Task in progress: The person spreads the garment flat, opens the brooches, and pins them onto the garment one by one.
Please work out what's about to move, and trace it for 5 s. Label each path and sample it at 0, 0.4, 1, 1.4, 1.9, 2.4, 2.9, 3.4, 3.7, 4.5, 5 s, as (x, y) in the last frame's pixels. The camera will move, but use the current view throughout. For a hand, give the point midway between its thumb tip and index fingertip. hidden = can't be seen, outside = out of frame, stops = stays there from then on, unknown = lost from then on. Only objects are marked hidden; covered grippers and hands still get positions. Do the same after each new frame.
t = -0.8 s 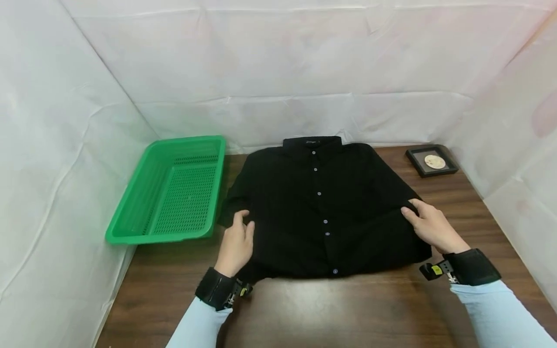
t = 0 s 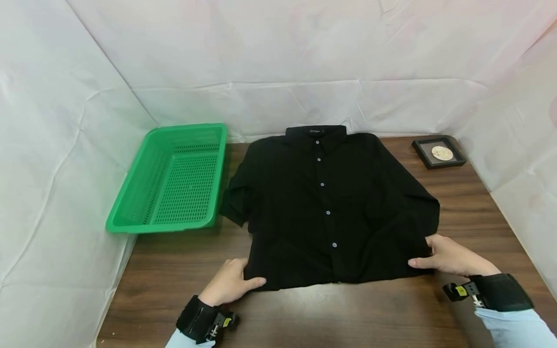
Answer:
black button-up shirt: (329, 218) (329, 219) (327, 222) (327, 225) (328, 229) (323, 235) stops
left hand: (260, 274) (254, 247) (242, 249) (242, 260) (246, 273) (226, 255) (242, 275) (296, 228) (321, 206) (318, 203) unknown
right hand: (415, 262) (413, 231) (408, 230) (405, 243) (401, 268) (411, 251) (410, 262) (429, 242) (435, 235) (437, 223) (457, 212)

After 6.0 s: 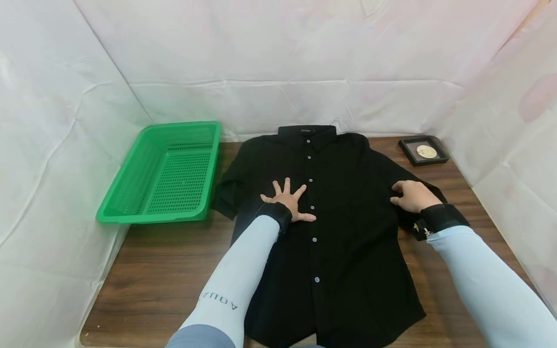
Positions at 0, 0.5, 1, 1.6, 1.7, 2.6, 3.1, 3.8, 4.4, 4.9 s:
right hand: (393, 193) (389, 194) (399, 186) (389, 202) (390, 204) (429, 202) (458, 186) (448, 241) (460, 231) (457, 237)

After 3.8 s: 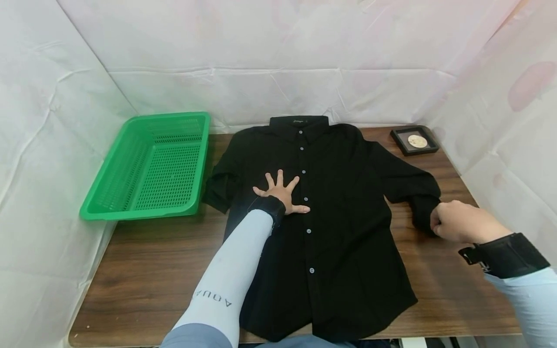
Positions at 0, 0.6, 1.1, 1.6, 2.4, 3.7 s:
right hand: (439, 231) (450, 221) (447, 227) (457, 207) (455, 219) (397, 166)

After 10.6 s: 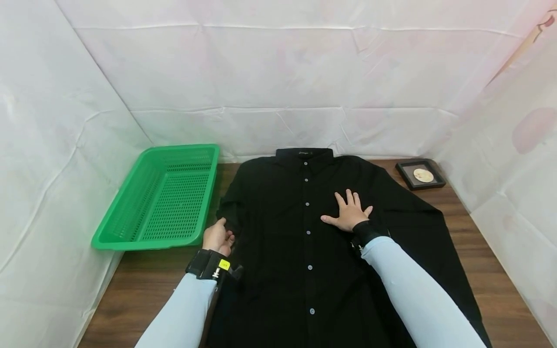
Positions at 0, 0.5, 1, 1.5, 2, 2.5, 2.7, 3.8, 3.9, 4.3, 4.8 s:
left hand: (219, 221) (220, 219) (222, 213) (234, 203) (275, 227) (270, 213) (271, 214) (299, 212) (297, 211) (291, 215) (266, 190)

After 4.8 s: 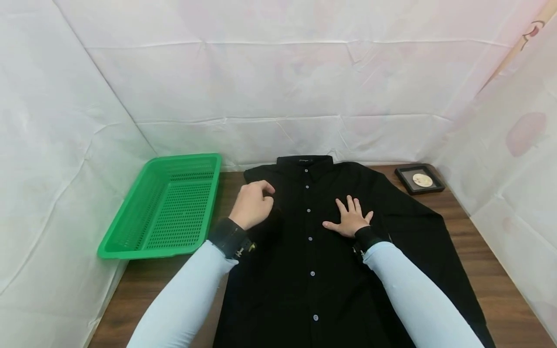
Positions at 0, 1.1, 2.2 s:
left hand: (268, 195) (209, 142) (72, 96)
right hand: (331, 211) (290, 245) (284, 253)

